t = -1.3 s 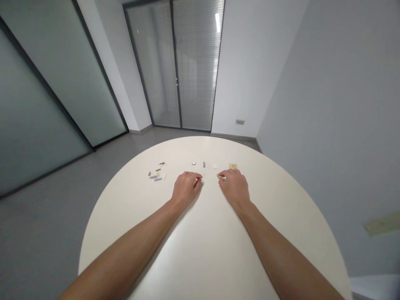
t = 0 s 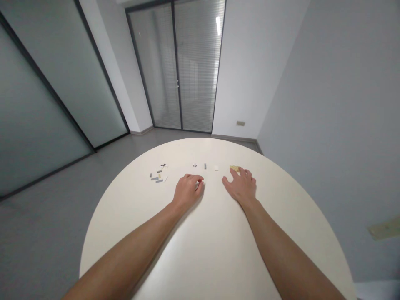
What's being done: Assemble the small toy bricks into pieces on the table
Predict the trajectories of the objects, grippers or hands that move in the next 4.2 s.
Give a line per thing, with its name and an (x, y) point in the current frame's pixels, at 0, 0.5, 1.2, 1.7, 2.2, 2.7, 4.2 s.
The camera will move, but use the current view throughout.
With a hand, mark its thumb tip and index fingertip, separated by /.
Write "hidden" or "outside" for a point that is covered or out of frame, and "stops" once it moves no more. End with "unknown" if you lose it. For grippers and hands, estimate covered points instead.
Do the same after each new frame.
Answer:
white toy brick strip: (166, 178) (166, 178) hidden hidden (210, 187) (206, 186) (206, 183)
left hand: (202, 182)/(204, 182) (201, 183)/(204, 183) (189, 179)/(182, 176) (193, 182)/(185, 179) (208, 193)/(213, 181) (201, 187)/(204, 177) (202, 183)/(204, 181)
right hand: (225, 177)/(231, 170) (225, 177)/(232, 168) (223, 181)/(226, 178) (223, 181)/(226, 177) (216, 182)/(215, 179) (211, 187)/(208, 185) (210, 183)/(208, 180)

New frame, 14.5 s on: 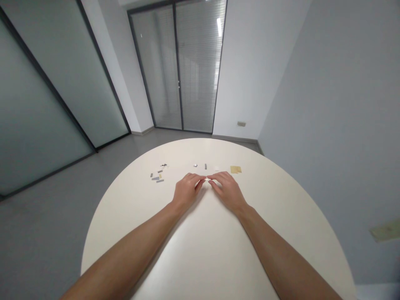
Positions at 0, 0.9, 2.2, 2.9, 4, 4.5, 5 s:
white toy brick strip: (207, 179) (207, 179) (207, 180) (207, 179) (213, 174) (219, 169) (218, 167)
right hand: (210, 182)/(207, 179) (211, 183)/(208, 178) (210, 182)/(209, 178) (210, 181)/(208, 179) (217, 177)/(214, 175) (226, 170)/(223, 168) (219, 167)/(216, 167)

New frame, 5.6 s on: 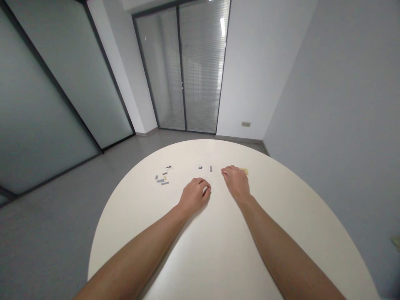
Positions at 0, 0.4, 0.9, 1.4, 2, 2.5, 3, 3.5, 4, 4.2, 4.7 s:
long gray toy brick: (165, 183) (165, 183) (164, 185) (183, 186) (207, 188) (210, 188) (212, 184) stops
left hand: (209, 189)/(211, 189) (206, 186)/(207, 185) (196, 182)/(188, 176) (207, 192)/(212, 176) (202, 189)/(206, 178) (204, 188)/(208, 183) (205, 187)/(209, 185) (208, 184)/(210, 183) stops
right hand: (224, 172)/(222, 172) (223, 179)/(219, 179) (225, 184)/(221, 184) (222, 185)/(219, 185) (210, 191)/(210, 189) (214, 187)/(213, 190) (215, 185)/(213, 184) stops

